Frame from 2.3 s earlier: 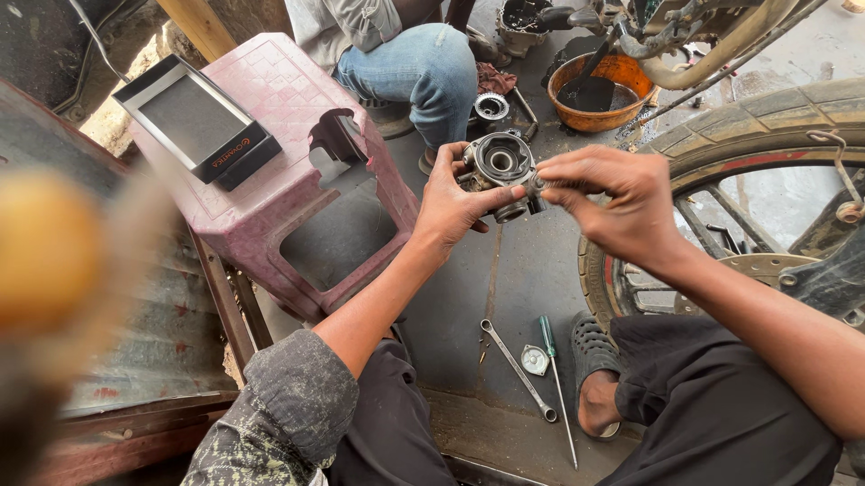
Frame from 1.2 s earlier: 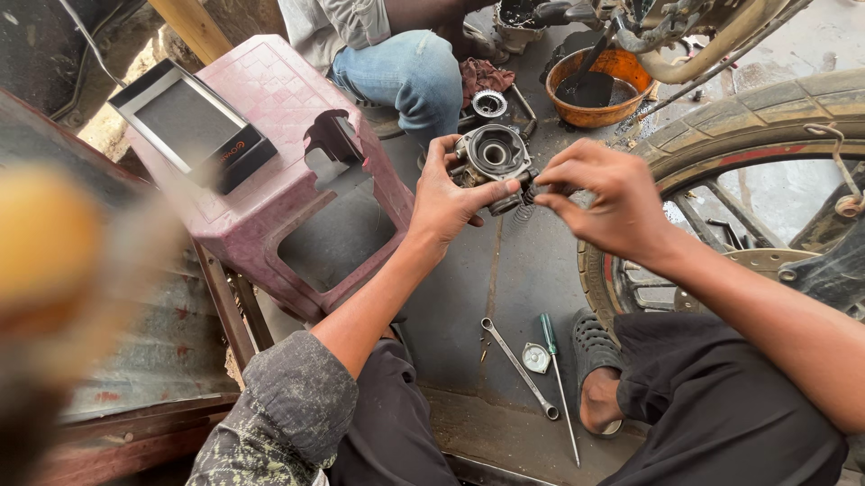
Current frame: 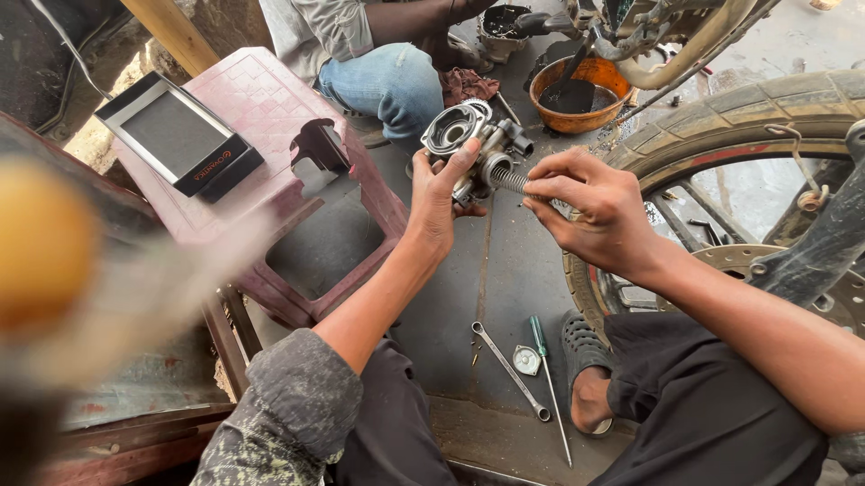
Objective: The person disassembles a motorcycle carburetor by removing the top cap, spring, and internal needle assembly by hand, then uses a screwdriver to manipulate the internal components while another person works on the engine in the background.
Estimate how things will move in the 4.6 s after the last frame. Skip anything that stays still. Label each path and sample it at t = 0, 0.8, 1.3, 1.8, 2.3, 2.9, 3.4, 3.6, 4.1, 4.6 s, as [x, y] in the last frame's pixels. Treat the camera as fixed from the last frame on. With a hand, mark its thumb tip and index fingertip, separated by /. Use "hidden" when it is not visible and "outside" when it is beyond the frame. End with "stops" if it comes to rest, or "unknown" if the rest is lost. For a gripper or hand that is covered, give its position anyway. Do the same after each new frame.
metal carburetor body: [470, 142] [495, 143] [496, 144] [498, 144] [503, 151] [506, 150] [497, 154] [494, 155] [494, 162] [491, 153]
left hand: [470, 147]/[446, 143] [509, 153]/[470, 138] [506, 150]/[469, 136] [510, 153]/[474, 136] [519, 158]/[478, 140] [518, 160]/[481, 141] [524, 166]/[476, 140] [525, 167]/[473, 140] [528, 173]/[469, 145] [519, 161]/[462, 138]
right hand: [527, 206]/[526, 189] [528, 193]/[531, 171] [529, 180]/[536, 169] [546, 180]/[543, 173] [537, 186]/[550, 179] [536, 183]/[557, 124] [523, 186]/[548, 120] [517, 186]/[542, 121] [517, 184]/[523, 142] [516, 189]/[524, 135]

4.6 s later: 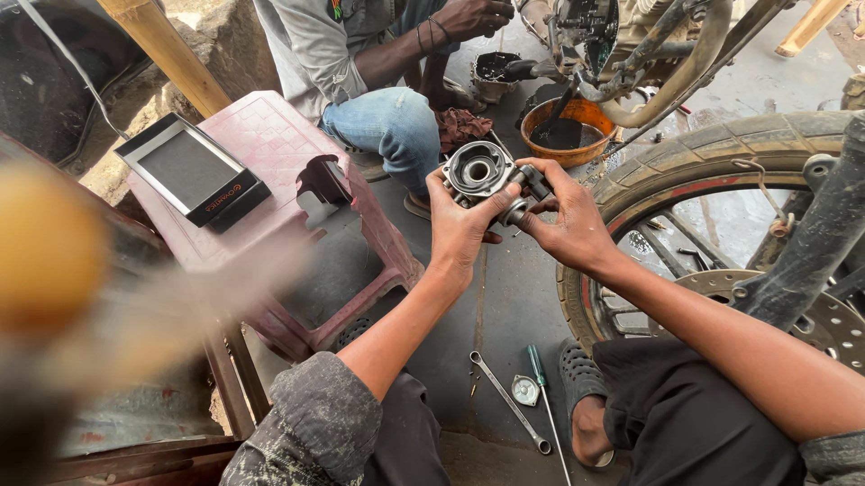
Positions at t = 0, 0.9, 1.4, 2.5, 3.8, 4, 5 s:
metal carburetor body: [489, 181] [455, 176] [465, 187] [476, 191] [471, 188] stops
long metal coil spring: hidden [559, 197] hidden [511, 179] [509, 182] [504, 192] [495, 221]
left hand: [515, 188]/[461, 167] [471, 176]/[428, 164] [487, 190]/[444, 179] [501, 196]/[457, 184] [497, 191]/[451, 178] [490, 188]/[442, 179] [487, 186]/[447, 180]
right hand: [512, 215]/[519, 165] [598, 200]/[583, 180] [625, 176]/[536, 174] [553, 195]/[547, 165] [529, 238]/[517, 224] [533, 254]/[521, 248] [519, 243]/[486, 218]

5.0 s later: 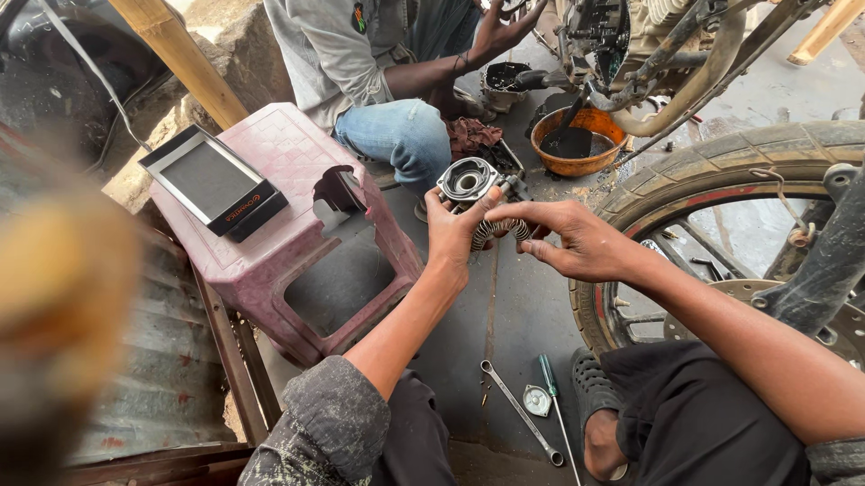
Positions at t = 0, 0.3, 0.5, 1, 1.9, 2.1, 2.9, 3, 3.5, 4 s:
metal carburetor body: [477, 190] [474, 188] [474, 188] [466, 180] [483, 175] [482, 178] [487, 177] [488, 177] [484, 177] [492, 178]
long metal coil spring: [503, 225] [513, 235] [518, 227] [515, 229] [516, 240] [515, 239] [507, 241] [504, 243] [511, 246] [522, 236]
left hand: [496, 191]/[455, 184] [487, 188]/[447, 178] [488, 189]/[449, 179] [476, 173]/[445, 173] [493, 172]/[461, 169] [493, 174]/[460, 171] [492, 172]/[464, 172] [494, 173]/[466, 171] [492, 174]/[461, 172] [501, 173]/[468, 172]
right hand: [527, 248]/[494, 223] [519, 252]/[504, 229] [521, 245]/[510, 224] [518, 244]/[512, 230] [493, 261]/[489, 242] [492, 260]/[494, 244] [495, 256]/[497, 237] [494, 259]/[494, 242] [492, 261]/[487, 244] [501, 252]/[500, 236]

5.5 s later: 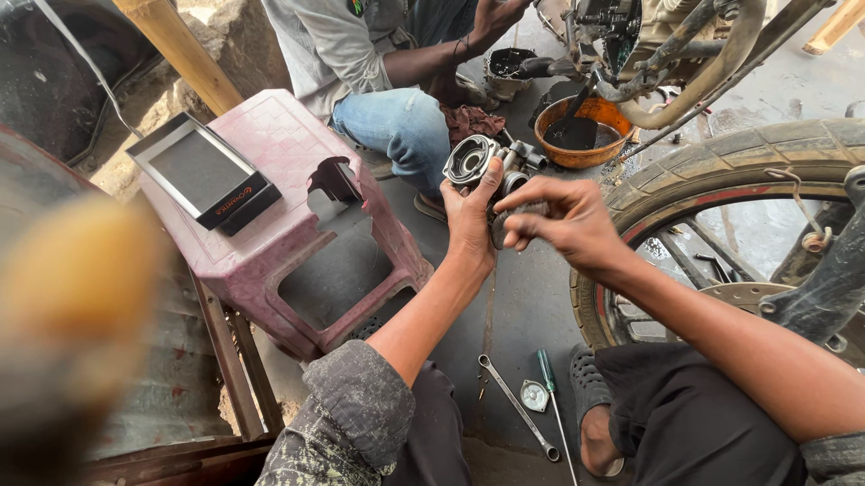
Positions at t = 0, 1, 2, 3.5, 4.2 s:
long metal coil spring: [503, 223] [524, 202] [513, 220] [518, 227] [521, 204]
left hand: [494, 163]/[467, 161] [462, 151]/[441, 151] [474, 157]/[454, 156] [487, 164]/[465, 157] [485, 167]/[467, 163]
right hand: [511, 225]/[502, 210] [548, 209]/[539, 187] [529, 231]/[522, 211] [513, 239]/[507, 219] [545, 208]/[540, 191]

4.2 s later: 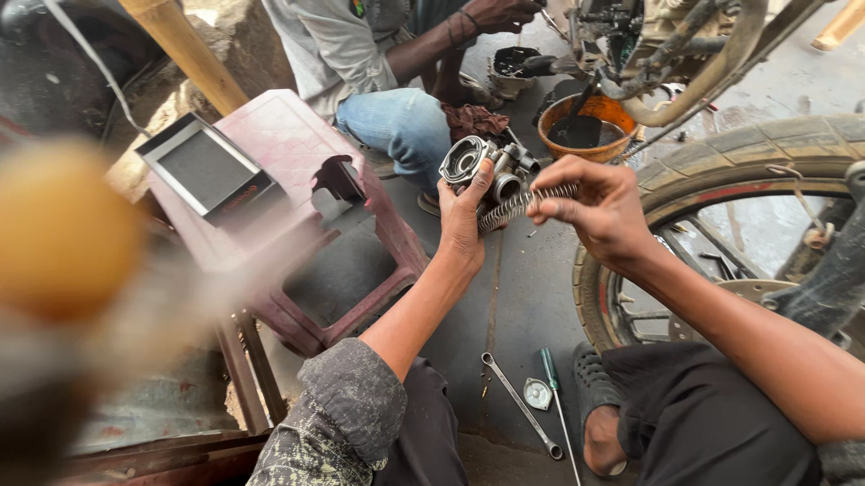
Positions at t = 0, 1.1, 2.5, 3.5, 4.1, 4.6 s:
long metal coil spring: [522, 203] [511, 214] [509, 238] [533, 210] [535, 205] [529, 211]
left hand: [486, 166]/[469, 161] [464, 162]/[448, 163] [475, 161]/[449, 166] stops
right hand: [546, 206]/[541, 190] [530, 218]/[528, 199] [506, 247]/[511, 229] [549, 212]/[554, 198] [553, 210]/[560, 196] [543, 216]/[548, 204]

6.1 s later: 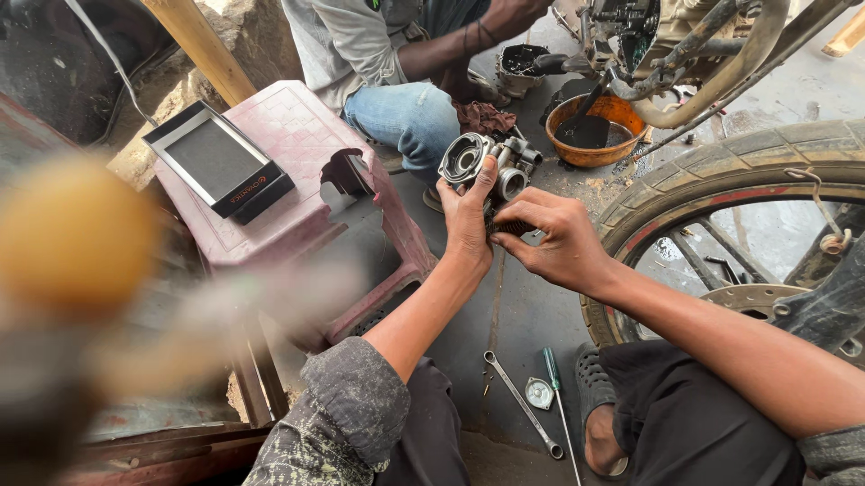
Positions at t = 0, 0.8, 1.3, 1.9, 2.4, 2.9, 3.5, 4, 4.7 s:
right hand: [498, 238]/[497, 221] [529, 236]/[526, 223] [505, 249]/[502, 229] [510, 243]/[500, 231] [505, 245]/[498, 224] [508, 244]/[499, 226] [508, 251]/[498, 231] [509, 253]/[502, 227] [505, 245]/[494, 225]

